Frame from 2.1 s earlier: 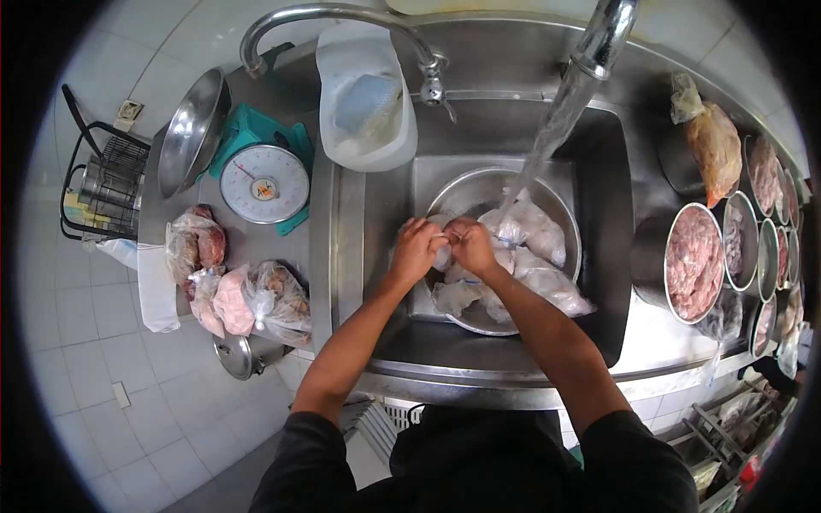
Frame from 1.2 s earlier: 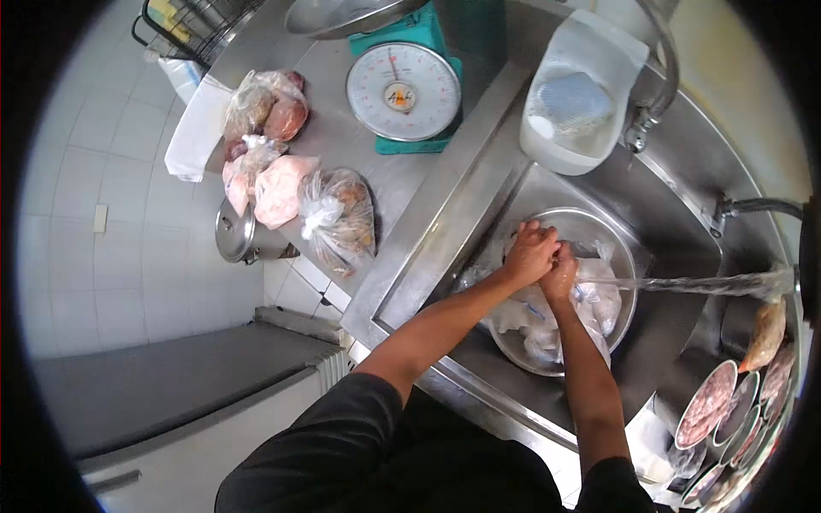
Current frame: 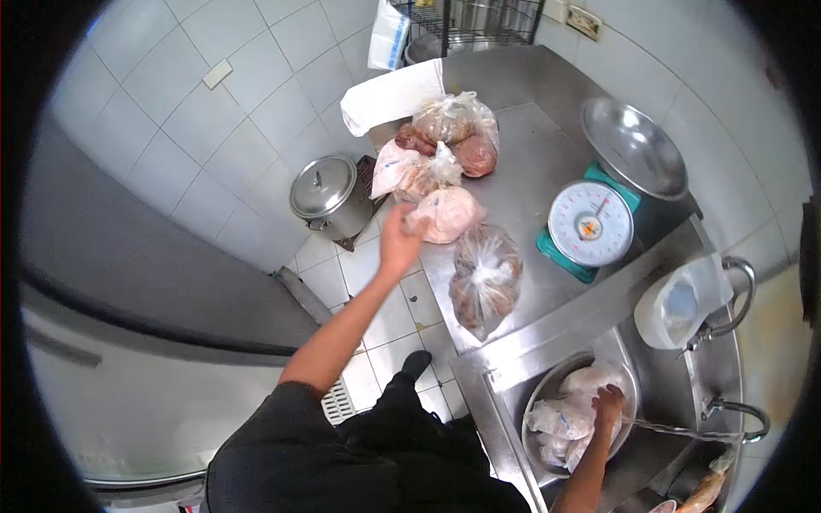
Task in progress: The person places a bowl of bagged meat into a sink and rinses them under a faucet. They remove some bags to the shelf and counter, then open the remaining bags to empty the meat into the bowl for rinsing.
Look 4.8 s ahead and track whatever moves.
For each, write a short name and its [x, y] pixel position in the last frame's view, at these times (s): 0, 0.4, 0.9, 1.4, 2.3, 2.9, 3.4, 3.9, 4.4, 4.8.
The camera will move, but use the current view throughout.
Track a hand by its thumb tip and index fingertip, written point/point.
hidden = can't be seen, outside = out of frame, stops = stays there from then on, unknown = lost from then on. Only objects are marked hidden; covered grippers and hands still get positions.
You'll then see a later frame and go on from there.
bag of pale pink meat: [395, 169] [396, 155] [396, 165] [381, 176] [432, 207] hidden hidden hidden hidden hidden
bag of pale pink meat: [448, 214] [448, 214] [422, 220] [448, 219] [552, 323] hidden hidden hidden hidden hidden
clear plastic chicken bag: [554, 418] [554, 418] [554, 418] [554, 418] [554, 418] [554, 418] [554, 418] [554, 418] [568, 409] [571, 406]
left hand: [428, 222]/[413, 210] [406, 168]/[379, 146] [391, 164]/[381, 143] [364, 174]/[369, 167] [401, 193]/[420, 192] unknown
right hand: [603, 390]/[606, 386] [551, 294]/[559, 287] [419, 197]/[452, 189] [450, 208]/[465, 203] [585, 343]/[584, 317] unknown

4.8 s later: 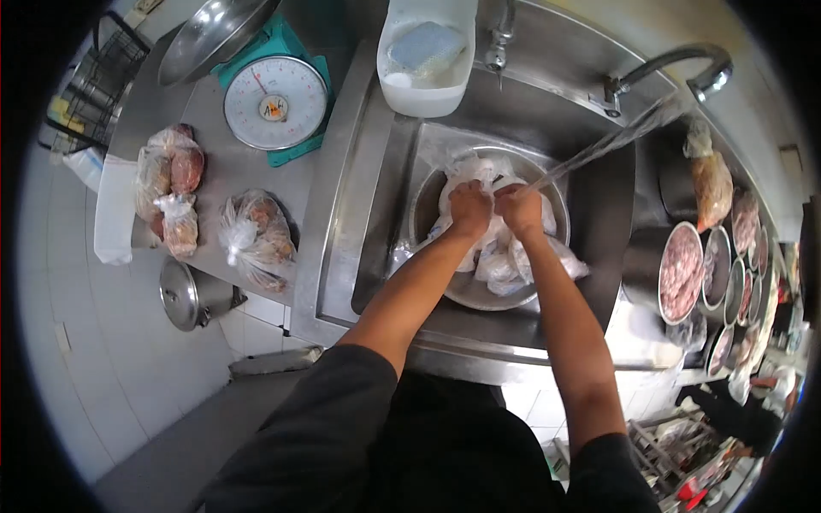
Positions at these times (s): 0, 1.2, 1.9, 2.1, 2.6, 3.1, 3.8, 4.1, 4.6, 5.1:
clear plastic chicken bag: [484, 224] [480, 231] [475, 236] [478, 236] [487, 254] [474, 272] [479, 266] [477, 256] [471, 257] [479, 246]
left hand: [483, 206]/[478, 199] [475, 258]/[477, 251] [473, 260]/[473, 255] [471, 260]/[479, 244] [482, 247]/[493, 217] [470, 211]/[476, 191] [442, 228]/[458, 232] [449, 239]/[462, 249] [462, 276]/[449, 281] [490, 296]/[492, 294]
right hand: [497, 197]/[497, 195] [480, 260]/[480, 253] [468, 251]/[470, 241] [469, 251]/[472, 247] [492, 242]/[496, 238] [495, 247]/[495, 244] [507, 252]/[500, 248] [489, 266]/[479, 260] [497, 260]/[492, 255] [471, 278]/[469, 268]

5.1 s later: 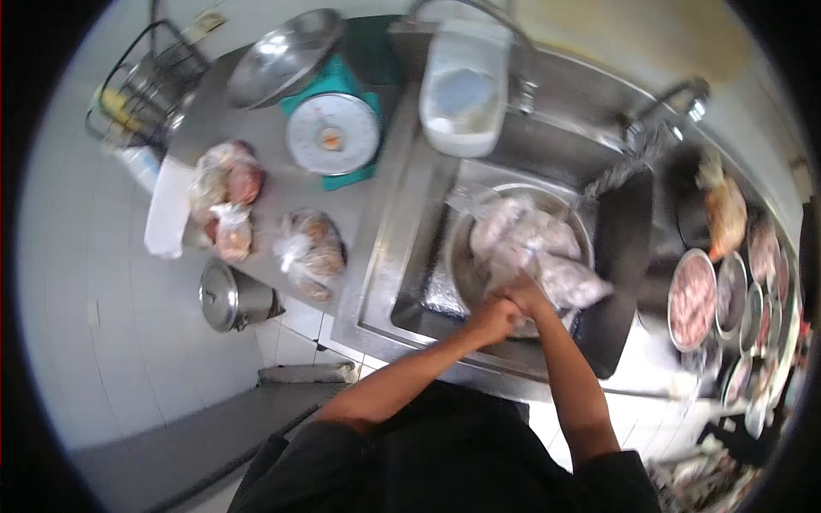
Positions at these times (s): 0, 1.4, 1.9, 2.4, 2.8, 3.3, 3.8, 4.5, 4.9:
clear plastic chicken bag: [509, 276] [593, 397] outside hidden hidden hidden hidden hidden hidden
clear plastic chicken bag: [571, 281] [571, 281] [571, 281] [574, 282] [562, 286] [544, 292] [541, 291] [546, 291] [540, 275]
left hand: [514, 318]/[515, 317] [566, 267]/[571, 258] [583, 224]/[576, 218] [572, 283]/[578, 251] [557, 264]/[555, 262] [546, 273]/[545, 272] [563, 273]/[565, 271] [567, 294]/[564, 284] [546, 283]/[552, 266]
right hand: [500, 303]/[498, 294] [589, 423]/[610, 414] outside [601, 466]/[603, 460] [592, 301]/[594, 293] [566, 297]/[573, 285] [559, 289]/[562, 285] [560, 292]/[569, 291] [551, 287]/[554, 286]

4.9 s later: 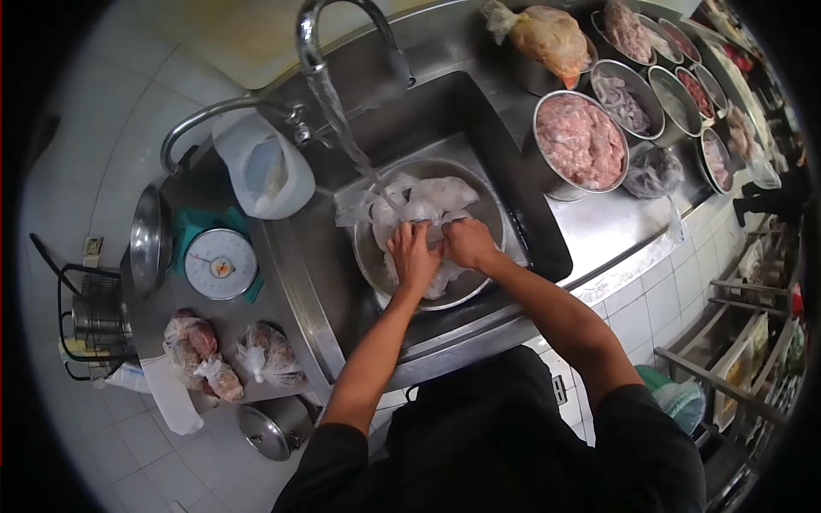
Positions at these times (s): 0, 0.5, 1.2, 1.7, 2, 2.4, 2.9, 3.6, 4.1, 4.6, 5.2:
clear plastic chicken bag: [437, 239] [414, 246] [402, 254] [415, 262] [428, 252] [424, 255] [422, 246] [436, 251] [617, 311] [696, 445] hidden
left hand: [440, 242]/[431, 226] [399, 227]/[392, 215] [361, 237]/[370, 231] [376, 251]/[408, 243] [387, 254]/[419, 257] [388, 260]/[405, 254] [398, 246]/[401, 247] [441, 267]/[427, 241] [575, 325]/[578, 298] [453, 215]/[453, 212] [412, 212]/[410, 201]
right hand: [446, 243]/[451, 239] [422, 245]/[424, 246] [453, 254]/[454, 255] [458, 236]/[458, 230] [469, 218]/[464, 216] [461, 233]/[461, 237] [442, 260]/[449, 255] [454, 251]/[449, 241] [611, 303]/[612, 299] [706, 450]/[700, 445] [516, 264]/[514, 262]

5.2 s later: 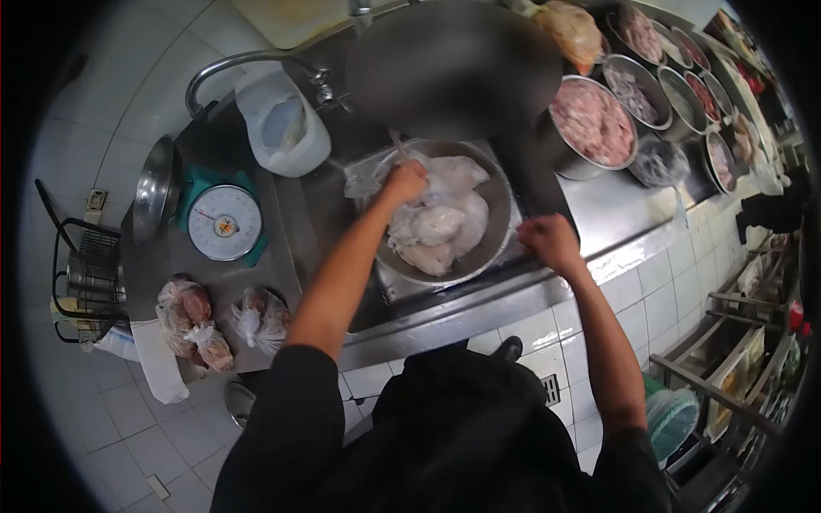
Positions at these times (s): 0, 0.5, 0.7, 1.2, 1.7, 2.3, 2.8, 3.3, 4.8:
clear plastic chicken bag: [430, 224] [441, 216] [439, 213] [466, 165] [438, 220] [444, 218] [447, 218] [448, 217] [452, 206]
left hand: [423, 183]/[423, 173] [426, 203]/[420, 191] [426, 199]/[415, 177] [449, 154]/[437, 129] [417, 201]/[415, 205] [429, 217]/[428, 214] [438, 213]/[430, 213] [439, 214]/[439, 212] [449, 244]/[441, 243]
right hand: [526, 234]/[524, 234] [443, 191]/[445, 193] [442, 184]/[440, 187] [438, 132]/[443, 138] [456, 227]/[449, 209] [449, 210]/[447, 202] [444, 212]/[441, 206] [447, 211]/[442, 204] [477, 169]/[477, 169]

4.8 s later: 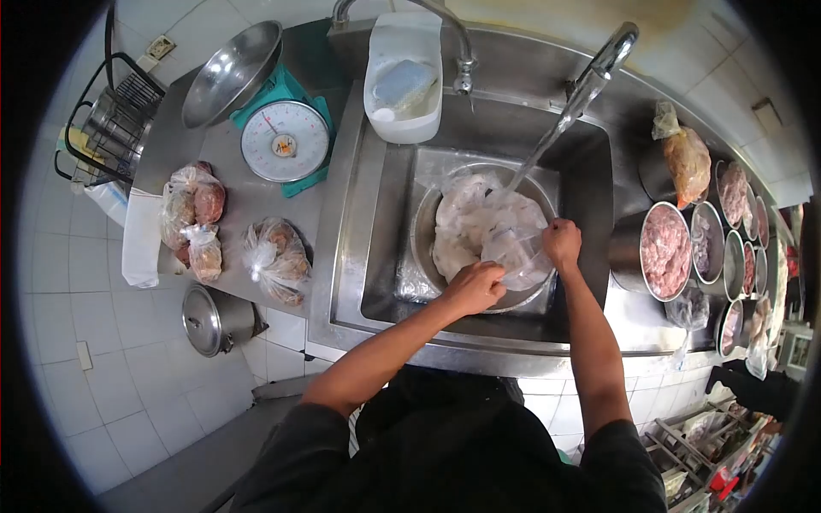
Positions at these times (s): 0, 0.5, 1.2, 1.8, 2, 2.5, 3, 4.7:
clear plastic chicken bag: [516, 251] [503, 241] [473, 231] [468, 239] [473, 247] [510, 260] [537, 281] outside
left hand: [501, 287]/[494, 281] [499, 240]/[489, 244] [454, 207]/[446, 219] [454, 213]/[453, 222] [466, 224]/[461, 229] [495, 266]/[506, 246] [520, 270]/[525, 260] [530, 209]/[535, 197]
right hand: [552, 230]/[551, 229] [547, 214]/[539, 220] [463, 271]/[462, 263] [473, 274]/[467, 275] [483, 276]/[479, 276] [542, 246]/[540, 241] [567, 295]/[570, 290] [589, 512]/outside

